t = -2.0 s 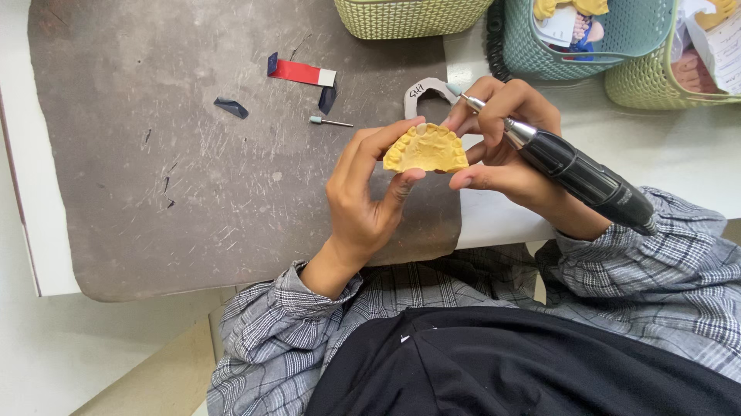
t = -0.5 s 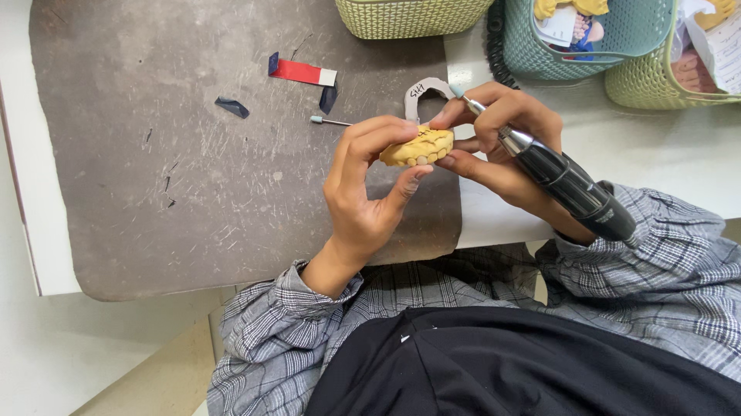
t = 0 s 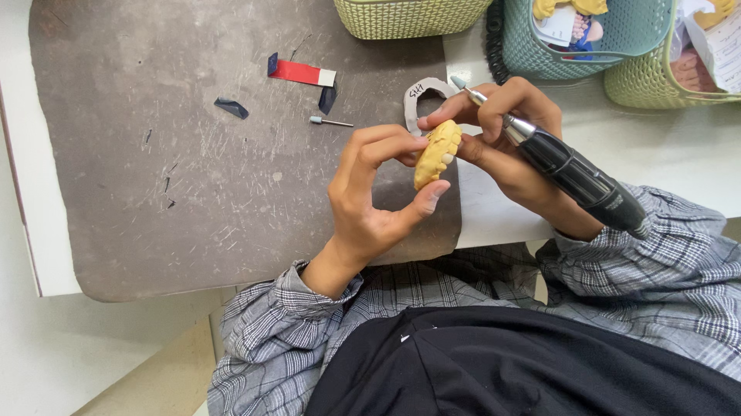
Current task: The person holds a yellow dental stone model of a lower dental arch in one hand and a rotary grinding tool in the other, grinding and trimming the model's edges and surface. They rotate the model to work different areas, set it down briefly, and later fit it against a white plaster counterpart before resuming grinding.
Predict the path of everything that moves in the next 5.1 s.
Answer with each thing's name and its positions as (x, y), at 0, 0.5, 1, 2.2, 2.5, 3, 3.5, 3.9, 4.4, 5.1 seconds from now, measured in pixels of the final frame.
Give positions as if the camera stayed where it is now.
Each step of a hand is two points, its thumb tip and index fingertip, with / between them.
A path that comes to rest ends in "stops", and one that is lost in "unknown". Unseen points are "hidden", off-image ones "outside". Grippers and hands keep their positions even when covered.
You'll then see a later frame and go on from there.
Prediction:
yellow dental stone model: (437, 154) (435, 156) (412, 163) (420, 153) (416, 154) (407, 151) (412, 145) (411, 142) stops
black rotary grinding tool: (559, 164) (552, 166) (532, 180) (554, 127) (563, 145) (554, 165) (552, 172) (546, 181) (547, 172) (545, 168)
small ivory tooth crown: (447, 158) (445, 175) hidden (433, 149) hidden hidden hidden hidden hidden hidden
left hand: (444, 182)/(415, 140) (457, 190)/(417, 134) (445, 176)/(424, 123) (423, 177)/(409, 155) (433, 179)/(404, 165) (424, 169)/(404, 150) (429, 168)/(403, 147) (421, 163)/(402, 146) (416, 157)/(403, 144) (419, 157)/(401, 143)
right hand: (455, 140)/(485, 126) (451, 148)/(479, 135) (433, 166)/(458, 150) (456, 121)/(477, 116) (459, 127)/(484, 113) (447, 151)/(484, 137) (445, 159)/(482, 145) (446, 155)/(480, 155) (443, 158)/(478, 144) (440, 158)/(478, 141)

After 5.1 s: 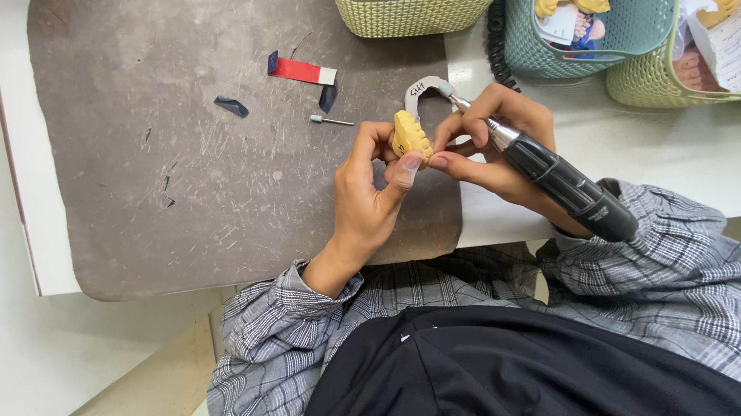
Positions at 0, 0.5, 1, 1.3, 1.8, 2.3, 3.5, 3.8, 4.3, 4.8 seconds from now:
yellow dental stone model: (411, 138) (408, 132) (406, 130) (400, 130) (401, 138) (398, 122) stops
black rotary grinding tool: (545, 168) (534, 170) (535, 166) (541, 164) (540, 162) (544, 164) (552, 200) (546, 200) stops
left hand: (419, 157)/(401, 142) (419, 152)/(400, 137) (415, 150)/(399, 135) (399, 138)/(396, 130) (394, 141)/(400, 125) (417, 149)/(421, 135) (416, 150)/(413, 144) (416, 150)/(413, 144) (416, 145)/(413, 140) (415, 143)/(414, 139)
right hand: (440, 157)/(479, 140) (437, 153)/(472, 137) (436, 149)/(472, 130) (441, 147)/(478, 128) (439, 145)/(475, 126) (444, 149)/(479, 129) (458, 177)/(481, 151) (450, 171)/(473, 150) (446, 167)/(465, 150) (442, 165)/(462, 149)

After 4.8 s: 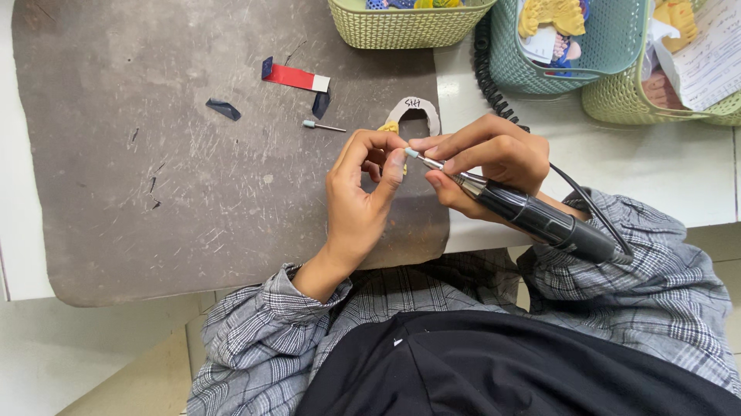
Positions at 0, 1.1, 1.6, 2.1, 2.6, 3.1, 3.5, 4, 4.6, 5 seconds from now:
black rotary grinding tool: (523, 210) (520, 209) (522, 207) (517, 211) (533, 190) (527, 202) (521, 209) (529, 201) (525, 208) (522, 209)
right hand: (429, 174)/(448, 159) (430, 179)/(447, 164) (426, 171)/(448, 158) (424, 174)/(444, 159) (440, 165)/(460, 149) (430, 173)/(450, 157) (428, 176)/(445, 161) (438, 174)/(463, 155) (430, 178)/(452, 161) (428, 179)/(448, 164)

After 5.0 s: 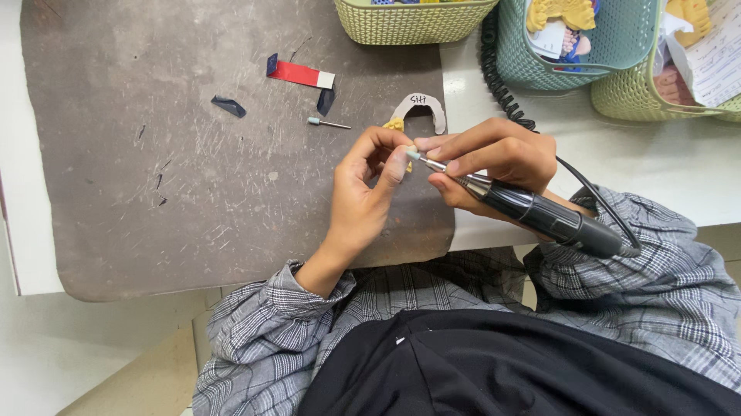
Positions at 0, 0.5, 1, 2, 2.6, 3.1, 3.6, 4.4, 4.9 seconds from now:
black rotary grinding tool: (528, 207) (540, 190) (542, 194) (556, 158) (553, 161) (554, 124) (554, 124) (555, 132) (552, 123)
small ivory tooth crown: (411, 149) (415, 152) (415, 153) (415, 157) (415, 158) (420, 170) stops
left hand: (404, 153)/(408, 150) (408, 153)/(417, 154) (407, 155)/(415, 158) (406, 157)/(411, 165) (406, 157)/(412, 166) (411, 167)/(416, 180) stops
right hand: (433, 177)/(454, 162) (442, 166)/(461, 153) (441, 173)/(461, 160) (452, 155)/(472, 140) (445, 162)/(465, 148) (457, 150)/(472, 137) (456, 153)/(475, 142) (451, 158)/(470, 144) (458, 153)/(473, 139)

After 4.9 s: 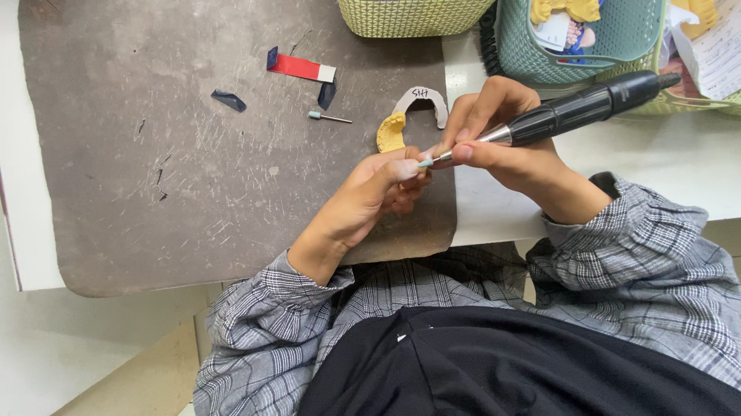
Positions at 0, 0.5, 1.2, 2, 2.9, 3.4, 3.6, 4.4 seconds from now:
black rotary grinding tool: (555, 119) (552, 120) (549, 119) (551, 122) (535, 169) (544, 162) (558, 166) (538, 184)
small ivory tooth crown: (421, 168) (420, 170) (422, 169) (419, 169) (422, 150) (421, 157) (413, 149) (412, 145)
left hand: (412, 165)/(421, 176) (413, 167)/(422, 176) (414, 166)/(421, 176) (413, 167)/(423, 174) (416, 153)/(411, 146) (411, 159)/(416, 155) (405, 151)/(410, 149) (403, 147)/(411, 149)
right hand: (459, 149)/(475, 135) (455, 157)/(473, 140) (458, 154)/(473, 139) (452, 157)/(469, 140) (433, 165)/(457, 138) (446, 151)/(461, 132) (483, 141)/(453, 150) (441, 161)/(455, 150)

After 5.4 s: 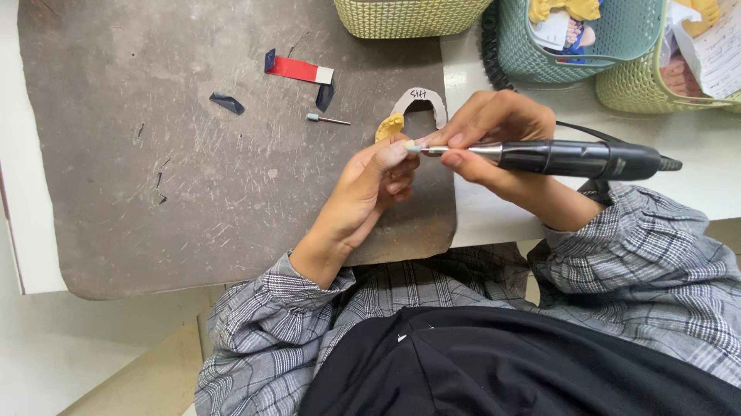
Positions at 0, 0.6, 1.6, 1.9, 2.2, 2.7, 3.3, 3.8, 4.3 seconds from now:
yellow dental stone model: (388, 129) (388, 129) (388, 129) (388, 129) (388, 129) (388, 129) (388, 129) (388, 129) (392, 145)
black rotary grinding tool: (549, 157) (552, 150) (551, 137) (564, 147) (552, 166) (550, 164) (542, 179) (531, 170) (533, 160)
small ivory tooth crown: (411, 146) (413, 148) (415, 148) (416, 146) (416, 146) (424, 155) (419, 150) (418, 143) (414, 136)
left hand: (399, 149)/(415, 153) (402, 149)/(426, 147) (407, 151)/(414, 157) (408, 152)/(413, 148) (410, 150)/(412, 148) (416, 157)/(420, 152) (413, 153)/(404, 146) (413, 146)/(401, 139) (411, 175)/(391, 112)
right hand: (447, 156)/(464, 142) (448, 150)/(463, 140) (456, 136)/(472, 130) (489, 116)/(487, 105) (459, 142)/(467, 136) (462, 144)/(467, 128) (462, 136)/(447, 136) (434, 146)/(454, 134) (427, 136)/(448, 131)

